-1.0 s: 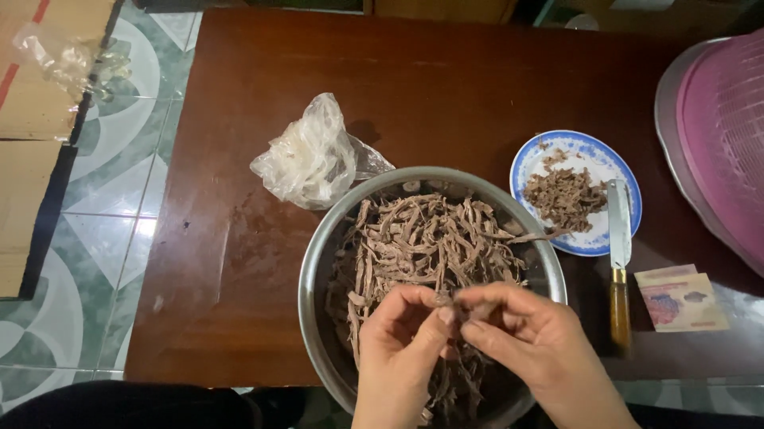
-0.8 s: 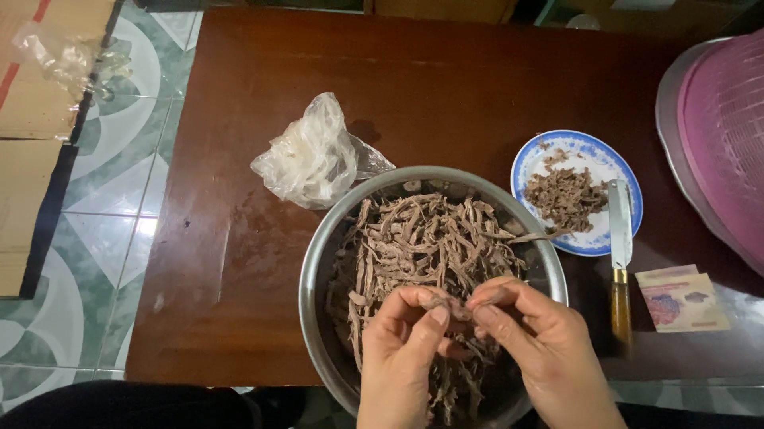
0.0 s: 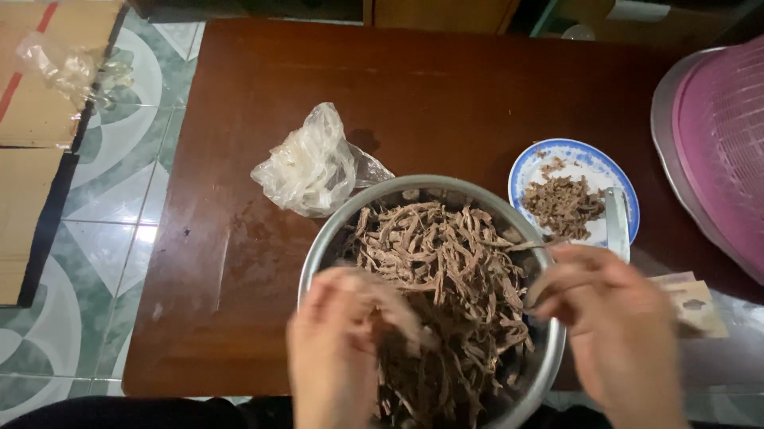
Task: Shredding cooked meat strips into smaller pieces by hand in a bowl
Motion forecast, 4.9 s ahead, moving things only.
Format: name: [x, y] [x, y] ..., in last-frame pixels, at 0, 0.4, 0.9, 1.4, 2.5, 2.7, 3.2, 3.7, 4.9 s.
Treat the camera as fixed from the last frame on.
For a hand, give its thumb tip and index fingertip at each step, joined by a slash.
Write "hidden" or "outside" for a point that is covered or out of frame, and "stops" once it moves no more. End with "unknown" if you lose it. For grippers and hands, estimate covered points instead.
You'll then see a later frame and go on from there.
strip of cooked meat: [400, 315] [464, 325] [463, 322] [458, 313] [459, 297] [473, 317] [466, 316] [471, 319] [466, 304]
left hand: [357, 276]/[372, 281] [452, 314]/[451, 306] [453, 330]/[456, 322] [412, 292]/[417, 297] [403, 286]/[408, 291] [451, 309]/[444, 287] [463, 324]/[461, 313] [463, 324]/[451, 326] [456, 317]/[453, 320]
right hand: [560, 268]/[544, 278] [470, 321]/[455, 309] [470, 326]/[469, 331] [496, 308]/[485, 311] [512, 287]/[500, 288] [506, 286]/[496, 289] [476, 323]/[464, 317] [475, 326]/[470, 328] [487, 313]/[477, 290]

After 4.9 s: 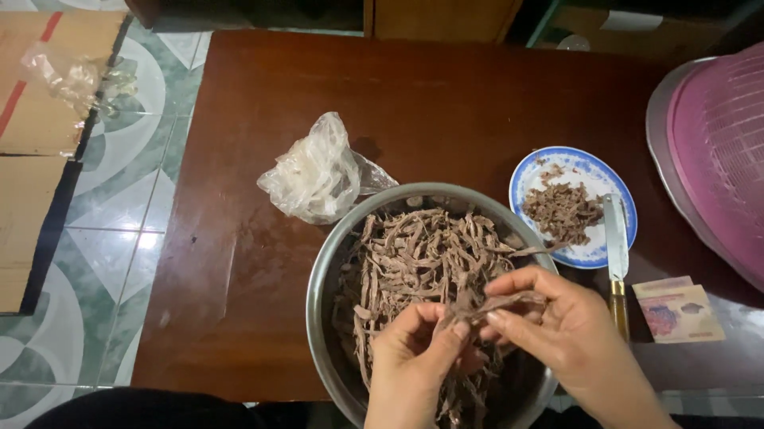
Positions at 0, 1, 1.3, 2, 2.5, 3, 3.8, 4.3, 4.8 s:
strip of cooked meat: [472, 312] [473, 324] [466, 313] [479, 333] [483, 327] [480, 338] [415, 291] hidden hidden
left hand: [463, 324]/[460, 328] [466, 327]/[473, 342] [462, 323]/[467, 327] [478, 339]/[476, 346] [485, 336]/[480, 352] [482, 342]/[478, 353] [416, 314]/[415, 286] [421, 321]/[416, 278] [370, 340]/[378, 322]
right hand: [492, 320]/[483, 298] [478, 322]/[473, 340] [471, 330]/[460, 325] [487, 326]/[499, 332] [481, 325]/[491, 344] [495, 310]/[498, 319] [501, 303]/[490, 292] [465, 336]/[460, 290] [503, 346]/[495, 342]

